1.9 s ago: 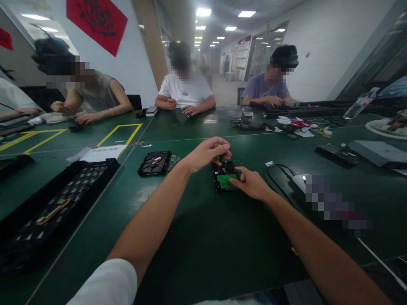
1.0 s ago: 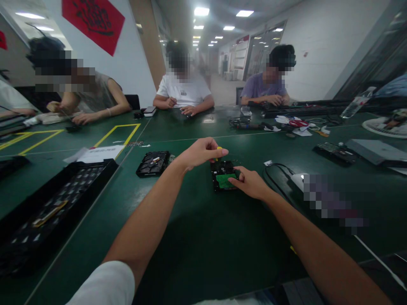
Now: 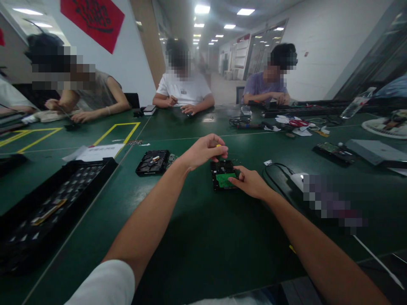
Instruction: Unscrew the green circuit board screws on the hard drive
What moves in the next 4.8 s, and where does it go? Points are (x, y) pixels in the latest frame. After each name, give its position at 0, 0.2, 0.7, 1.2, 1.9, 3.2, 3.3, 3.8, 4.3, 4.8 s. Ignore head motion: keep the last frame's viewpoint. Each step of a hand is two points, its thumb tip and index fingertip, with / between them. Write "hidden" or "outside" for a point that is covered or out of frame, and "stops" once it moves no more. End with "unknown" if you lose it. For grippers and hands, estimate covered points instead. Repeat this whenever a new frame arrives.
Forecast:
left hand: (229, 148)/(224, 147) (223, 139)/(226, 149) (227, 144)/(221, 148) (225, 145)/(225, 148) (227, 148)/(228, 149) (226, 144)/(227, 152) (226, 142)/(226, 152) (230, 149)/(230, 151) (226, 145)/(228, 151) (223, 143)/(225, 149)
right hand: (231, 179)/(232, 168) (231, 178)/(232, 169) (230, 179)/(232, 168) (231, 178)/(232, 169) (231, 179)/(232, 169) (231, 179)/(232, 169) (231, 178)/(232, 169) (230, 179)/(232, 169) (233, 189)/(232, 169) (233, 191)/(232, 174)

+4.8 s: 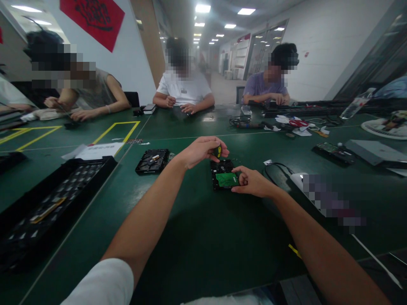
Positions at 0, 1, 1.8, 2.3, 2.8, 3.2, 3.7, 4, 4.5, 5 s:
left hand: (224, 142)/(226, 149) (221, 142)/(224, 146) (227, 144)/(230, 151) (226, 145)/(226, 150) (226, 143)/(226, 151) (226, 140)/(223, 149) (230, 145)/(220, 150) (230, 147)/(226, 154) (230, 146)/(224, 152) (223, 141)/(227, 150)
right hand: (233, 190)/(232, 174) (233, 190)/(234, 174) (233, 190)/(234, 174) (233, 190)/(234, 174) (233, 189)/(234, 174) (233, 189)/(234, 174) (233, 189)/(234, 174) (233, 190)/(234, 174) (231, 187)/(234, 173) (245, 167)/(243, 164)

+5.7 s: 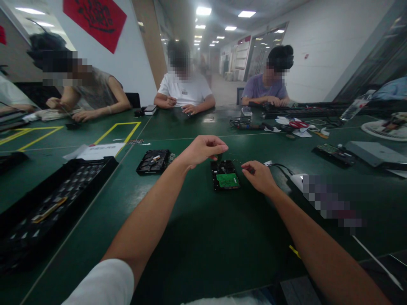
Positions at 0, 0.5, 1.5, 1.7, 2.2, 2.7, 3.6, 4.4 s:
right hand: (244, 170)/(242, 167) (242, 170)/(240, 170) (234, 178)/(237, 177) stops

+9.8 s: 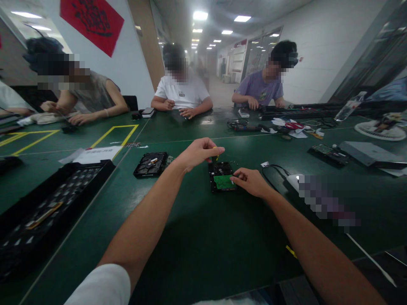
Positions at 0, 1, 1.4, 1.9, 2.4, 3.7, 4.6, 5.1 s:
left hand: (225, 149)/(217, 151) (221, 147)/(221, 151) (221, 146)/(220, 151) (222, 146)/(222, 152) (225, 147)/(224, 153) (213, 156)/(215, 149) (212, 162)/(216, 147) (212, 164)/(217, 146)
right hand: (232, 178)/(234, 178) (239, 172)/(239, 169) (235, 164)/(236, 160) (233, 160)/(234, 161) (243, 164)/(238, 160) (242, 166)/(239, 165) (234, 172)/(232, 169) (233, 174)/(231, 169)

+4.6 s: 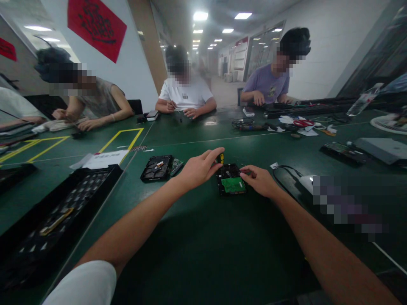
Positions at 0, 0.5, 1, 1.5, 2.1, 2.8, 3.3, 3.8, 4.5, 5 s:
left hand: (220, 165)/(223, 150) (219, 167)/(225, 149) (221, 167)/(228, 149) (217, 160)/(221, 149) (217, 158)/(225, 148) (218, 162)/(226, 151) (226, 160)/(235, 151) (228, 165)/(236, 159) (223, 154)/(223, 157) (225, 155)/(221, 155)
right hand: (242, 175)/(240, 171) (241, 177)/(238, 172) (240, 176)/(239, 172) (239, 177)/(238, 169) (235, 178)/(232, 171) (235, 183)/(232, 172) stops

